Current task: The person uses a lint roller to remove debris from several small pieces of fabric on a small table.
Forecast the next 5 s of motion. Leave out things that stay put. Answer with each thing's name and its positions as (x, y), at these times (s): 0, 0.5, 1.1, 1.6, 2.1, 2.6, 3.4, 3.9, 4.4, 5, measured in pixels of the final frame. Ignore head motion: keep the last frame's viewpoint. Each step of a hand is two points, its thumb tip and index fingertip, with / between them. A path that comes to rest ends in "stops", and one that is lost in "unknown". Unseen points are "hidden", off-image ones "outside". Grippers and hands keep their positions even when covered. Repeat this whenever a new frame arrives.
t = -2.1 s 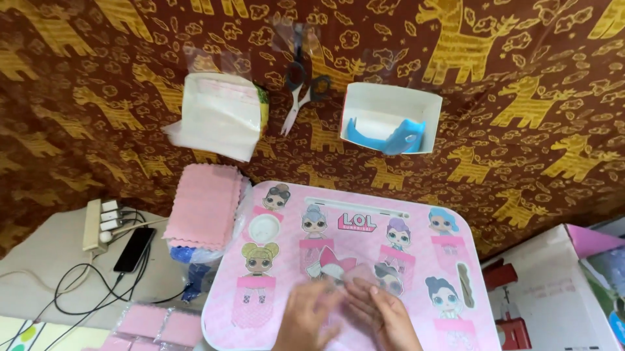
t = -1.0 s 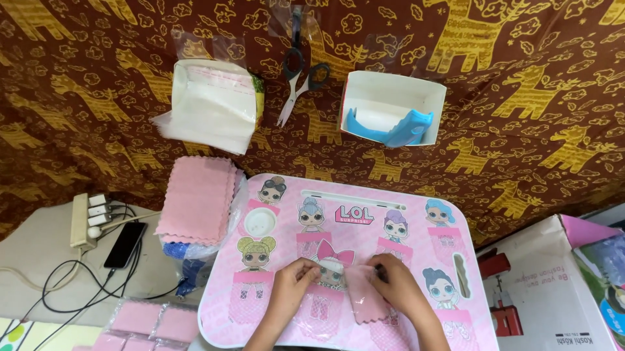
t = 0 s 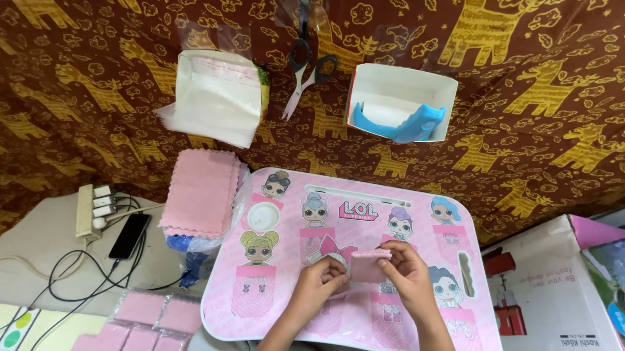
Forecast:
folded pink cloth: (369, 266) (371, 275) (364, 293) (352, 300) (352, 305) (349, 297) (354, 295) (354, 296) (359, 303) (362, 302)
clear plastic sleeve: (337, 295) (350, 300) (359, 302) (351, 303) (353, 300) (351, 286) (355, 289) (355, 291) (359, 299) (362, 300)
left hand: (347, 281)/(345, 273) (349, 273)/(352, 273) (358, 280)/(359, 276) (351, 279)/(351, 271) (350, 282)/(351, 270) (341, 267)/(340, 252) (340, 284)/(343, 280) (334, 276)/(344, 273) (336, 287)/(345, 279) (334, 291)/(335, 287)
right hand: (381, 264)/(381, 246) (380, 266)/(381, 251) (367, 287)/(364, 272) (366, 289)/(360, 281) (366, 297)/(360, 282) (369, 300)/(370, 278) (376, 291)/(368, 283) (383, 289)/(372, 278) (393, 292)/(384, 283) (402, 294)/(389, 281)

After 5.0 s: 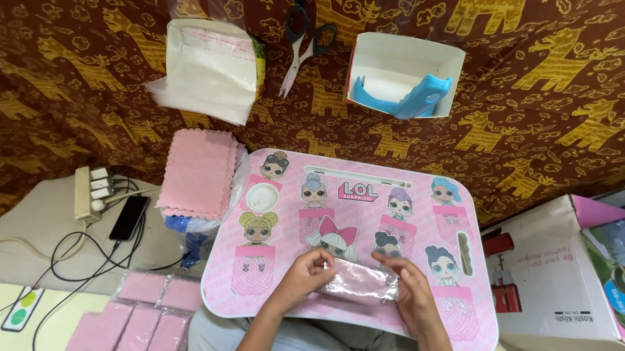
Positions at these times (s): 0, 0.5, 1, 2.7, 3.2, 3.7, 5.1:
folded pink cloth: (359, 283) (360, 272) (352, 264) outside outside hidden hidden
clear plastic sleeve: (359, 281) (360, 270) (352, 261) outside outside hidden hidden
left hand: (332, 272)/(332, 268) (351, 279)/(342, 240) (344, 266)/(343, 255) outside outside outside (148, 212)/(153, 217)
right hand: (399, 274)/(386, 262) (384, 280)/(387, 251) (379, 273)/(381, 248) unknown

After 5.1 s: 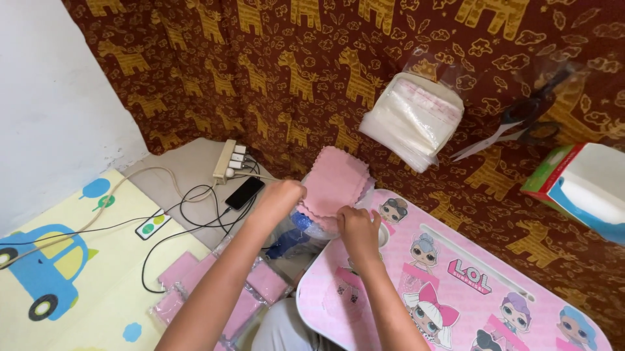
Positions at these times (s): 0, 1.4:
pink and gray scalloped cloth: (333, 183) (466, 347)
left hand: (300, 196)/(301, 201) (447, 315)/(456, 291)
right hand: (339, 216)/(339, 218) (486, 337)/(491, 317)

